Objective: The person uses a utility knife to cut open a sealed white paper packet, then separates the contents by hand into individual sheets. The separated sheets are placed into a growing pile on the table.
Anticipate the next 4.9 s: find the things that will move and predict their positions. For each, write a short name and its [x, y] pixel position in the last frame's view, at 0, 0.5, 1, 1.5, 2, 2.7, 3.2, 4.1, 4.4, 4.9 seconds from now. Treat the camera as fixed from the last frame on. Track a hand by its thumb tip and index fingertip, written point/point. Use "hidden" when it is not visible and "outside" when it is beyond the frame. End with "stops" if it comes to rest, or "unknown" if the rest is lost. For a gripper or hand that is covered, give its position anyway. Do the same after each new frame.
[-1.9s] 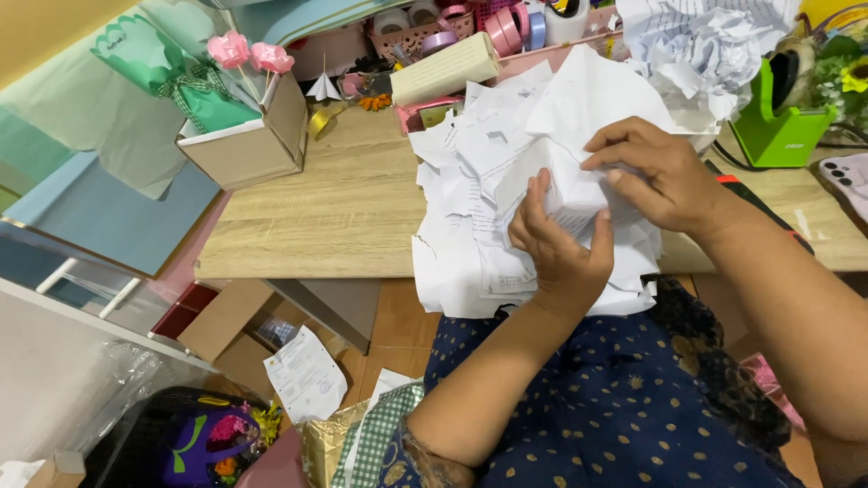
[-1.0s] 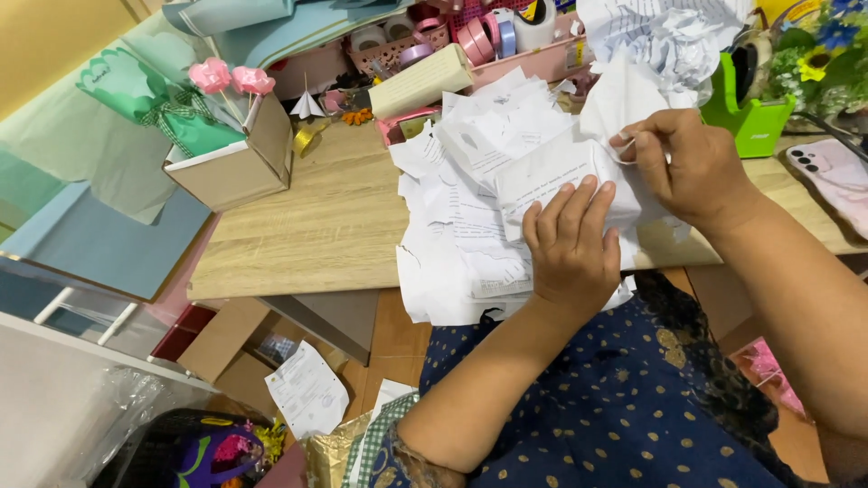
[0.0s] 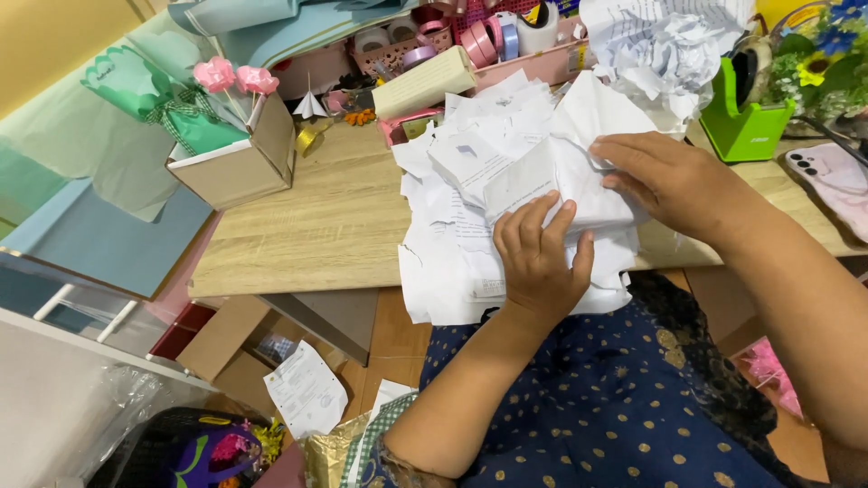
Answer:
white paper-wrapped packet: [559, 190] [568, 190] [530, 194] [527, 194] [522, 190] [519, 191] stops
torn white wrapping sheet: [599, 119] [604, 123] [587, 147] [572, 150] [571, 146] [567, 134] [556, 135] [547, 139] [535, 136] [538, 137]
left hand: [584, 226]/[569, 207] [550, 219]/[534, 218] [510, 219]/[515, 202] [508, 213]/[525, 203] [538, 211]/[550, 187] [541, 210]/[545, 190] [540, 216]/[545, 198] stops
right hand: [607, 179]/[598, 151] [641, 143]/[631, 138] [585, 216]/[575, 185] [579, 170]/[556, 149] [571, 187]/[570, 168] [563, 162]/[573, 168] [551, 166]/[565, 164] [548, 168]/[552, 169] [543, 159]/[553, 163] [524, 194]/[520, 171]

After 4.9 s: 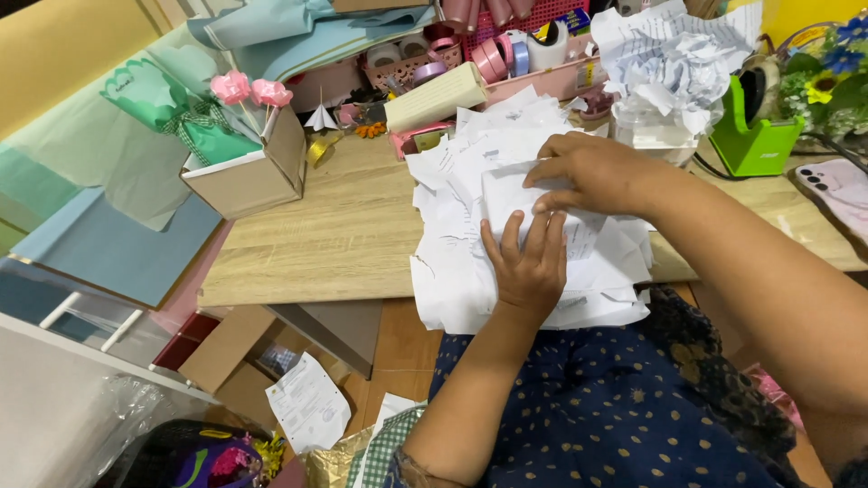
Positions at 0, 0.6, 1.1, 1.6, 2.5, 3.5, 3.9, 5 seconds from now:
torn white wrapping sheet: [556, 152] [531, 161] [529, 158] [537, 160] stops
right hand: [542, 208]/[538, 186] [536, 188]/[548, 188] [534, 187]/[538, 190] [516, 203]/[523, 198] [508, 187]/[525, 188] [511, 186]/[528, 187] [511, 187]/[526, 189] [528, 170]/[534, 174]

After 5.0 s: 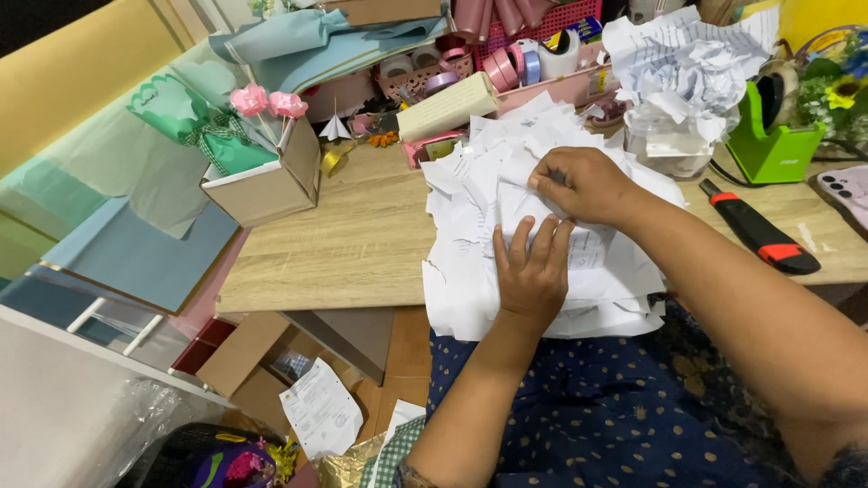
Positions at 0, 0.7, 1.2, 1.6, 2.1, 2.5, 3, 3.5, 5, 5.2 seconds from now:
white paper-wrapped packet: [549, 222] [555, 224] [551, 225] [561, 222] [574, 241] [575, 240] [568, 232] [563, 236] [561, 219] [558, 221]
torn white wrapping sheet: [545, 169] [554, 166] [595, 173] [630, 173] [614, 180] [620, 170] [601, 173] [597, 167] [672, 164] [662, 153]
left hand: [563, 238]/[570, 223] [520, 211]/[501, 184] [528, 217]/[530, 208] [553, 242]/[559, 215] [589, 233]/[593, 228] [584, 219]/[586, 216] [628, 247]/[624, 242] [644, 250]/[642, 231] [608, 251]/[620, 245] [611, 257]/[618, 250]
right hand: [538, 178]/[543, 183] [553, 173]/[536, 158] [587, 250]/[580, 142] [614, 223]/[641, 227] [625, 227]/[635, 224] [626, 240]/[631, 210] [628, 220]/[634, 211] [629, 203]/[637, 194] [667, 160]/[695, 200] [662, 147]/[672, 173]

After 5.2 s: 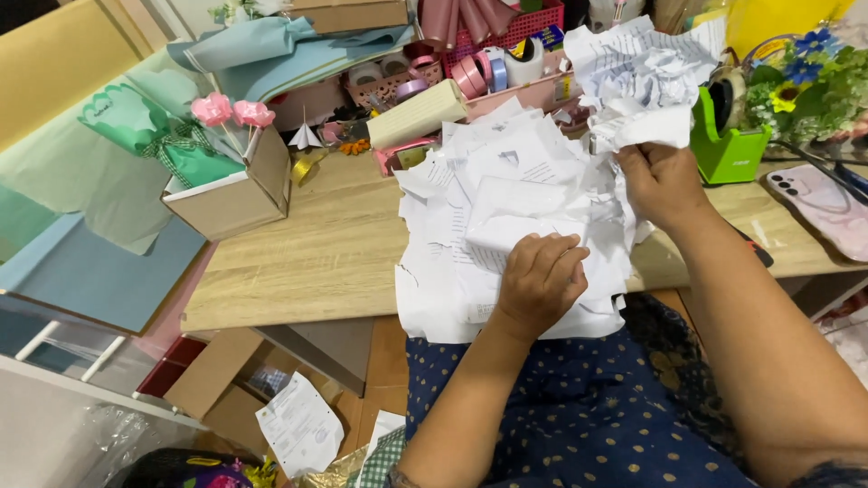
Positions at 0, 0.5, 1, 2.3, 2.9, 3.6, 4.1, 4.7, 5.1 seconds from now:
torn white wrapping sheet: [624, 156] [621, 155] [617, 181] [606, 183] [603, 173] [609, 172] [572, 166] [569, 158] [550, 178]
left hand: [578, 259]/[584, 252] [573, 266]/[581, 255] [586, 261]/[577, 235] [579, 256]/[579, 242] [581, 250]/[581, 224] stops
right hand: [623, 149]/[634, 175] [620, 157]/[615, 181] [592, 229]/[604, 203] [600, 244]/[605, 198] [590, 215]/[604, 200] [599, 220]/[611, 194] [591, 210]/[586, 191] [587, 182]/[583, 159] [565, 189]/[539, 183]

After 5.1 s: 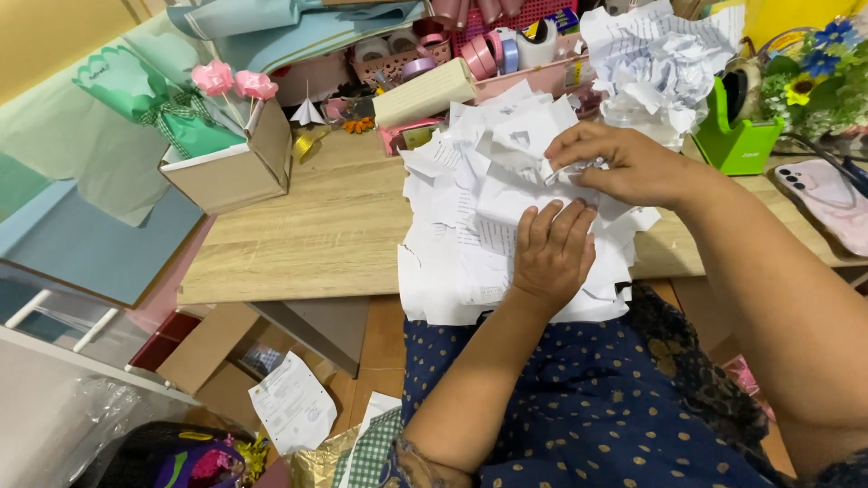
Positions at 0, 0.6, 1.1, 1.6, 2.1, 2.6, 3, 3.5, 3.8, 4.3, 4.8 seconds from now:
white paper-wrapped packet: [534, 206] [534, 207] [537, 205] [535, 204] [534, 202] [537, 200] [540, 195] [545, 197] [547, 198] [576, 180] [553, 188]
torn white wrapping sheet: [563, 163] [575, 181] [550, 154] [555, 143] [560, 149] [571, 132] [597, 124] [585, 129] [584, 126] [659, 132] [662, 162]
left hand: [589, 236]/[592, 211] [589, 231]/[586, 214] [592, 236]/[590, 213] [591, 236]/[591, 211] [592, 235]/[591, 210] [586, 227]/[595, 203] [583, 230]/[589, 205] [591, 231]/[591, 208] [593, 235]/[594, 214] [596, 221]/[506, 177] [598, 236]/[479, 189]
right hand: [578, 175]/[551, 168] [590, 206]/[553, 169] [558, 184]/[537, 143] [558, 194]/[548, 174] [570, 170]/[568, 171] [565, 131]/[574, 129] [572, 123]/[562, 135] [562, 150]/[564, 146] [566, 136]/[570, 134] [632, 149]/[644, 153] [614, 214]/[626, 183]

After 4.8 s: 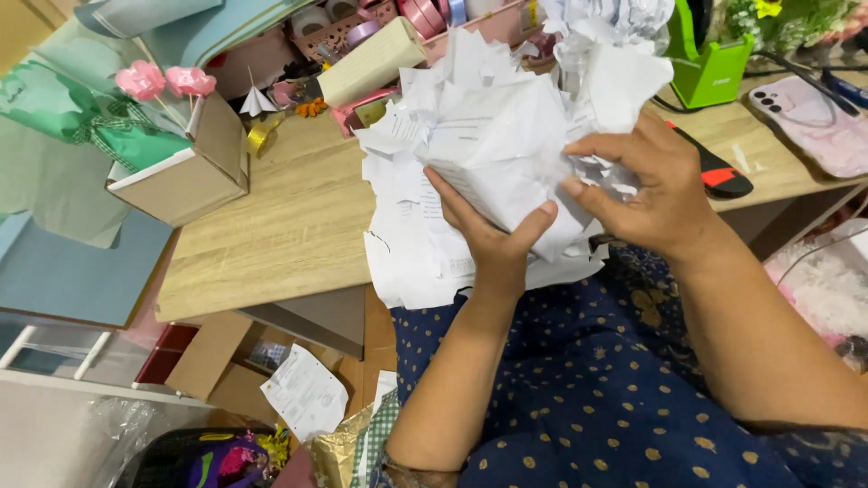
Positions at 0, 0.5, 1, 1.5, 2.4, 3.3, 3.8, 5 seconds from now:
white paper-wrapped packet: [502, 160] [483, 161] [472, 172] [462, 173] [475, 172] [464, 193] [444, 154] [475, 161]
torn white wrapping sheet: [610, 119] [615, 141] [607, 146] [597, 151] [603, 150] [582, 146] [560, 170] [574, 163]
left hand: [551, 207]/[428, 170] [552, 225]/[411, 187] [512, 202]/[392, 179] [511, 204]/[385, 187] [508, 214]/[380, 171] [468, 239]/[432, 172] [490, 227]/[374, 171] [510, 209]/[470, 156]
right hand: [566, 181]/[575, 147] [607, 213]/[603, 145] [552, 204]/[564, 178] [548, 216]/[556, 164] [579, 197]/[577, 180] [577, 184]/[566, 171] [569, 210]/[558, 206] [513, 213]/[539, 208]

